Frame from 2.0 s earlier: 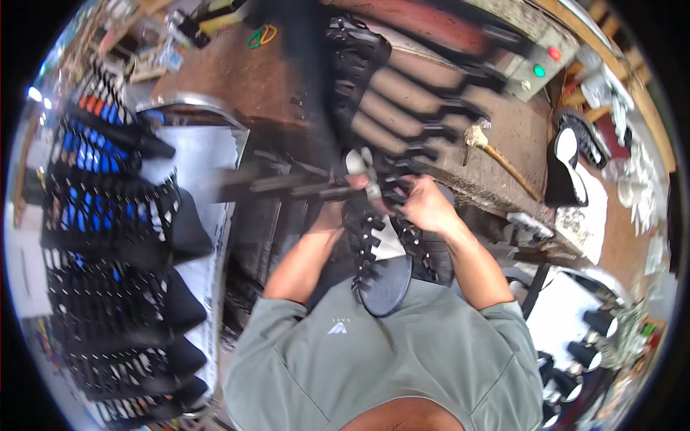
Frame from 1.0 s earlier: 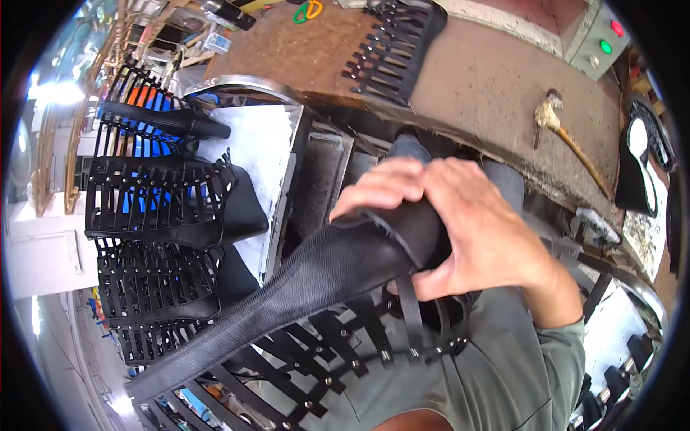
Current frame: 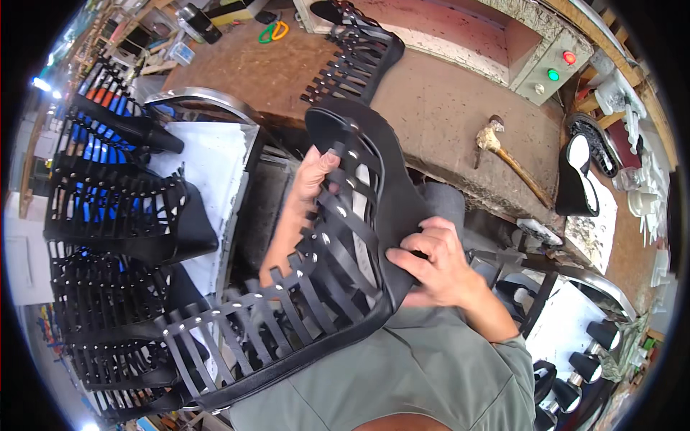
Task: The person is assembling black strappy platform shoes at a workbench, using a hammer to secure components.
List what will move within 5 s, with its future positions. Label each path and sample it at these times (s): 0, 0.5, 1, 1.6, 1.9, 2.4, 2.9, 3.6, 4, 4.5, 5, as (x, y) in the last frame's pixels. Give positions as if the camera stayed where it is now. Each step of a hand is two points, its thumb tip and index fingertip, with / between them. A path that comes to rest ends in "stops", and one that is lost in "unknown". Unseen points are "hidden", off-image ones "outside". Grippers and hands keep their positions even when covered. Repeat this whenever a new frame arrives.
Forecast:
black strappy platform boot: (356, 248) (387, 242) (346, 245) (391, 279) (398, 294) (404, 272) (403, 267) (414, 272) (402, 270) (381, 241) (342, 215)
black wedge sole with white top: (578, 176) (578, 176) (578, 176) (578, 176) (578, 176) (578, 176) (578, 176) (578, 176) (578, 176) (542, 141) (420, 17)
left hand: (339, 174)/(351, 163) (402, 199)/(387, 99) (371, 169)/(370, 134) (382, 196)/(406, 190) (388, 291)/(383, 219) (389, 276)/(370, 213) (385, 274)/(371, 212) (390, 269)/(373, 212) (365, 234)/(357, 207) (343, 203)/(335, 186) (289, 201)/(273, 187)
right hand: (401, 290)/(402, 250) (438, 222)/(412, 182) (398, 188)/(386, 194) (438, 213)/(444, 156) (422, 260)/(408, 198) (408, 255)/(402, 196) (411, 252)/(420, 191) (414, 252)/(419, 189) (462, 163)/(484, 138) (552, 173)/(568, 157) (440, 25)/(438, 16)

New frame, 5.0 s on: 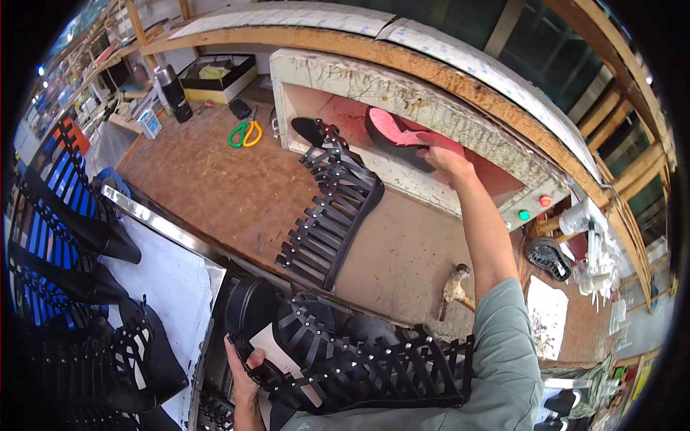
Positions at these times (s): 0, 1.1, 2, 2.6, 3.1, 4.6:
black strappy platform boot: (313, 361) outside (379, 425) (372, 429) (366, 424) (364, 425)
wooden-handled hammer: (461, 295) (461, 295) (453, 317) (413, 414) outside (432, 416)
left hand: (259, 347)/(239, 325) (365, 427)/(322, 384) (332, 422)/(327, 345) (345, 415)/(328, 350) (350, 409)/(330, 350) (370, 398)/(358, 352)
right hand: (421, 155)/(420, 141) (357, 429)/(352, 401) (449, 292)/(444, 279) (407, 428)/(395, 410) outside outside/(403, 426)

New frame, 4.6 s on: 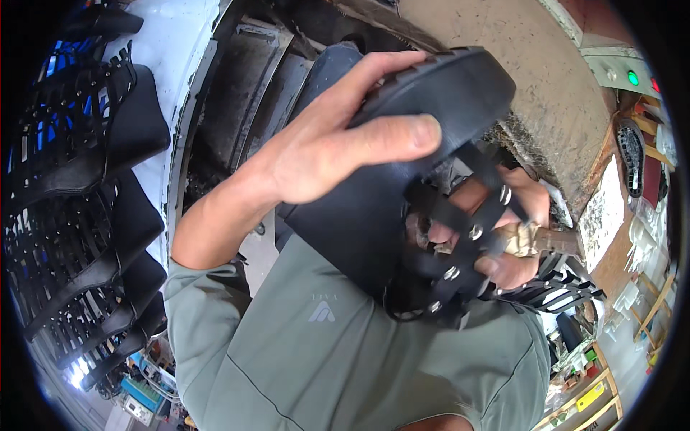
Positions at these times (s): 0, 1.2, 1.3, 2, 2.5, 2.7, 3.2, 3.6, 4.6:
black strappy platform boot: (404, 210) (409, 222) (404, 219) (398, 209) (402, 206) (426, 176) (476, 248) (477, 254) (431, 199)
wooden-handled hammer: (517, 239) (511, 248) (510, 240) (501, 216) (445, 200) (455, 245) hidden hidden (505, 207)
left hand: (440, 134)/(421, 70) (385, 101)/(387, 58) (395, 116)/(386, 56) (372, 99)/(381, 91) (337, 243)/(343, 175) (366, 198)/(360, 134) (389, 262)/(398, 189) (391, 276)/(408, 209) (495, 106)/(444, 113)
right hand: (478, 264)/(469, 238) (519, 274)/(475, 237) (527, 267)/(476, 231) (482, 239)/(459, 215) (437, 190)/(417, 190) (439, 143)/(404, 134) (454, 97)/(408, 95) (516, 79)/(445, 71) (553, 232)/(492, 186)

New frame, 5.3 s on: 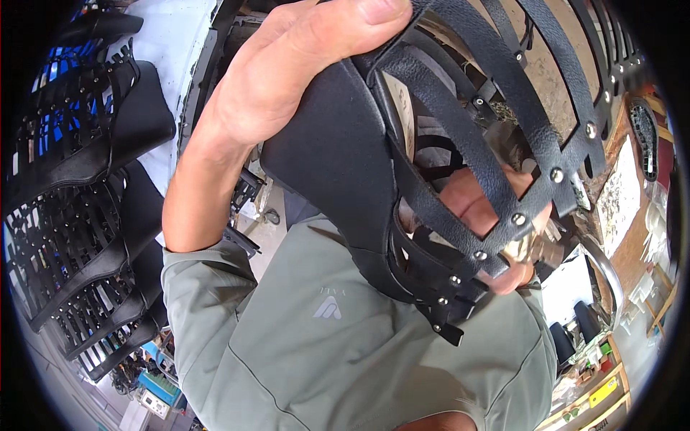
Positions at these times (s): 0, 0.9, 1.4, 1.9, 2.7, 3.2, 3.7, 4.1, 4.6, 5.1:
black strappy platform boot: (410, 162) (447, 133) (412, 145) (415, 166) (429, 163) (414, 140) (408, 137) (367, 110) (397, 75) (461, 60)
wooden-handled hammer: (517, 246) (511, 197) (511, 229) (502, 305) (464, 315) (503, 273) (497, 227) (492, 198) (557, 140) (591, 102)
left hand: outside/(374, 19) (183, 65)/(367, 13) (333, 162)/(363, 117) (326, 170)/(352, 117) (330, 187)/(367, 121) (331, 163)/(367, 112) (323, 145)/(374, 116) (292, 115)/(359, 103) (317, 107)/(406, 88) (364, 291)/(261, 53)
right hand: (504, 285)/(480, 247) (540, 214)/(510, 164) (446, 274)/(433, 256) (419, 324)/(418, 274) (423, 330)/(423, 291) (441, 310)/(430, 272) (458, 291)/(423, 256) (452, 227)/(436, 200) (555, 56)/(552, 23) (535, 50)/(486, 23)

